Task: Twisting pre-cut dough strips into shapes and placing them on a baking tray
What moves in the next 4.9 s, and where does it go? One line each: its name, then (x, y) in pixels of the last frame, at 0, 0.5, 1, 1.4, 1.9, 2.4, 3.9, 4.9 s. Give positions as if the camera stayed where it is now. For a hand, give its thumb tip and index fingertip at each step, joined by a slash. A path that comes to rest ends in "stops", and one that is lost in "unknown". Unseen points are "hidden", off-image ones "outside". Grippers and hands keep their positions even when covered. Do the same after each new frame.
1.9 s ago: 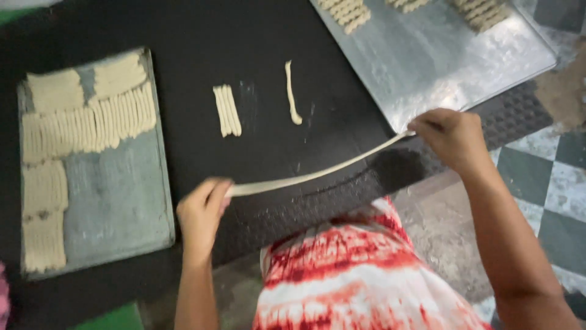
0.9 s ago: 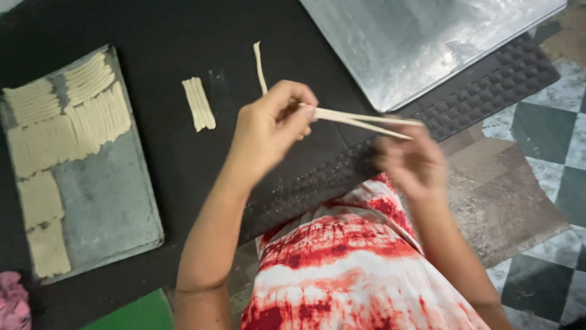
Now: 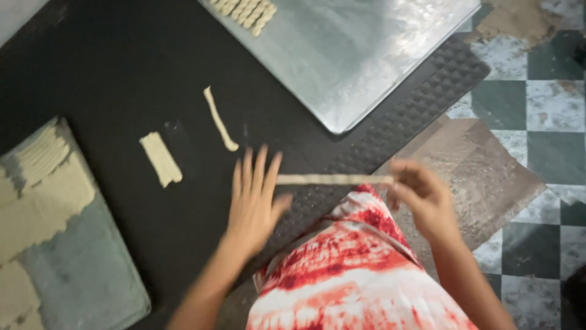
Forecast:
dough strip: (325, 180) (328, 138) (326, 143) (338, 171) (290, 171) (290, 162) (270, 85) (266, 26)
left hand: (292, 195)/(281, 154) (267, 130)/(278, 114) (301, 97)/(280, 63) (268, 208)/(264, 189) (287, 179)/(286, 172) (288, 164)/(285, 150) (275, 91)/(266, 70) (203, 103)/(203, 90)
right hand: (393, 186)/(394, 166) (393, 167)/(390, 152) (380, 175)/(381, 152) (403, 156)/(424, 130) (300, 170)/(289, 144) (295, 160)/(294, 127) (281, 67)/(283, 64) (240, 154)/(240, 136)

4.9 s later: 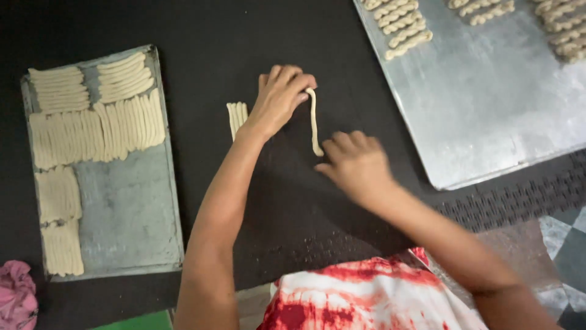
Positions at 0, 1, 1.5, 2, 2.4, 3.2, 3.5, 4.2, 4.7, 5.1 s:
dough strip: (314, 121) (347, 243) (366, 216) (381, 220) (380, 178) (386, 186) (360, 230) (376, 172) (383, 208) (363, 209)
left hand: (305, 97)/(314, 86) (188, 264)/(197, 251) (359, 237)/(368, 235) (396, 259)/(397, 263) (337, 185)/(348, 173) (354, 138)/(348, 101) (297, 225)/(302, 208) (343, 102)/(341, 79) (310, 210)/(308, 181) (319, 199)/(322, 188)
right hand: (322, 164)/(332, 149) (547, 216)/(549, 215) (380, 224)/(392, 219) (397, 224)/(386, 205) (428, 196)/(421, 196) (445, 237)/(449, 215) (426, 270)/(425, 256) (424, 221)/(423, 200) (461, 236)/(478, 209) (402, 214)/(403, 197)

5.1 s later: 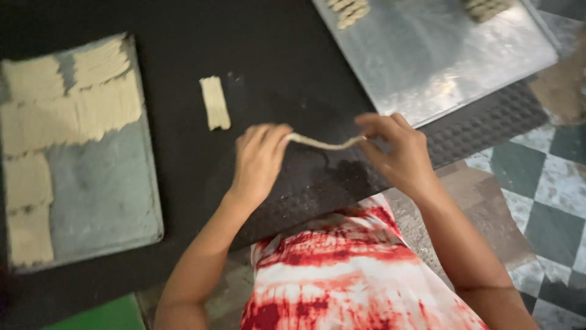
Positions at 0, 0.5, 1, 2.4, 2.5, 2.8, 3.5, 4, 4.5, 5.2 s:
dough strip: (327, 146) (321, 124) (321, 114) (357, 24) stops
dough strip: (223, 103) (223, 103) (223, 103) (223, 103) (223, 103) (216, 102) (301, 128) (309, 128) (299, 109) (326, 88)
left hand: (287, 140)/(289, 130) (313, 127)/(320, 122) (322, 115)/(320, 112) (198, 83)/(200, 64) (195, 84)/(200, 70) (195, 89)/(199, 76) (246, 160)/(253, 155) (195, 168)/(202, 173) (225, 120)/(232, 108) (327, 74)/(331, 67)
right hand: (360, 142)/(359, 123) (331, 122)/(328, 95) (333, 117)/(341, 103) (241, 73)/(234, 68) (225, 74)/(214, 64) (219, 84)/(223, 85) (347, 102)/(350, 90) (428, 88)/(425, 88) (368, 76)/(362, 72) (340, 105)/(329, 96)

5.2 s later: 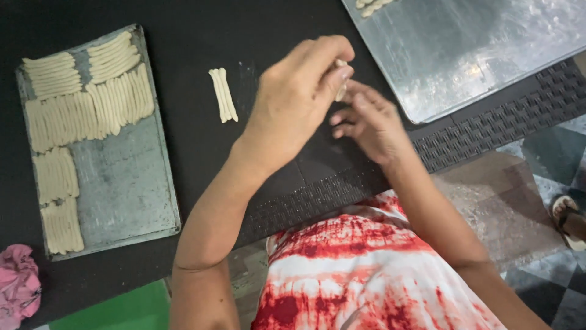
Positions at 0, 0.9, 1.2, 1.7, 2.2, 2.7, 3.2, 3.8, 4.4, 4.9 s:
dough strip: (342, 84) (353, 111) (347, 164) (346, 96) (348, 106) (345, 133) (347, 120) (366, 102) outside outside
left hand: (342, 71)/(347, 65) (324, 49)/(314, 21) (294, 168)/(287, 134) (290, 76)/(299, 67) (312, 60)/(300, 33) (283, 135)/(289, 126) (340, 118)/(347, 114) (366, 100)/(370, 93) (404, 4)/outside outside
right hand: (357, 99)/(345, 89) (403, 146)/(405, 123) (412, 184)/(414, 166) (394, 136)/(392, 124) (395, 139)/(394, 115) (404, 136)/(408, 119) (354, 115)/(355, 86) (370, 93)/(376, 87) outside outside

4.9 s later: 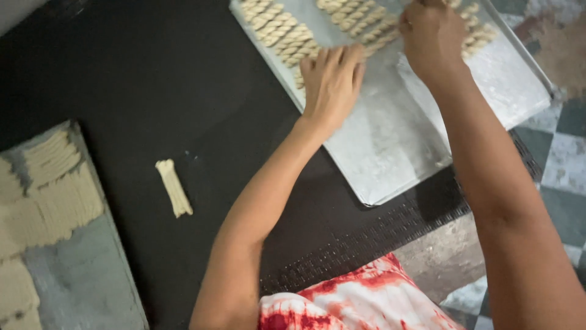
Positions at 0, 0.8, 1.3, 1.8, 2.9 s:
dough strip: (381, 43) (372, 51) (372, 51) (372, 51) hidden
dough strip: (179, 187) (176, 187) (187, 243) (276, 263) (242, 250)
left hand: (357, 60)/(357, 58) (150, 193)/(148, 174) (168, 261)/(199, 236) (218, 286)/(220, 284) (220, 261)/(218, 249)
right hand: (408, 22)/(407, 24) (169, 169)/(167, 169) (169, 234)/(168, 225) (334, 253)/(333, 248) (270, 225)/(265, 221)

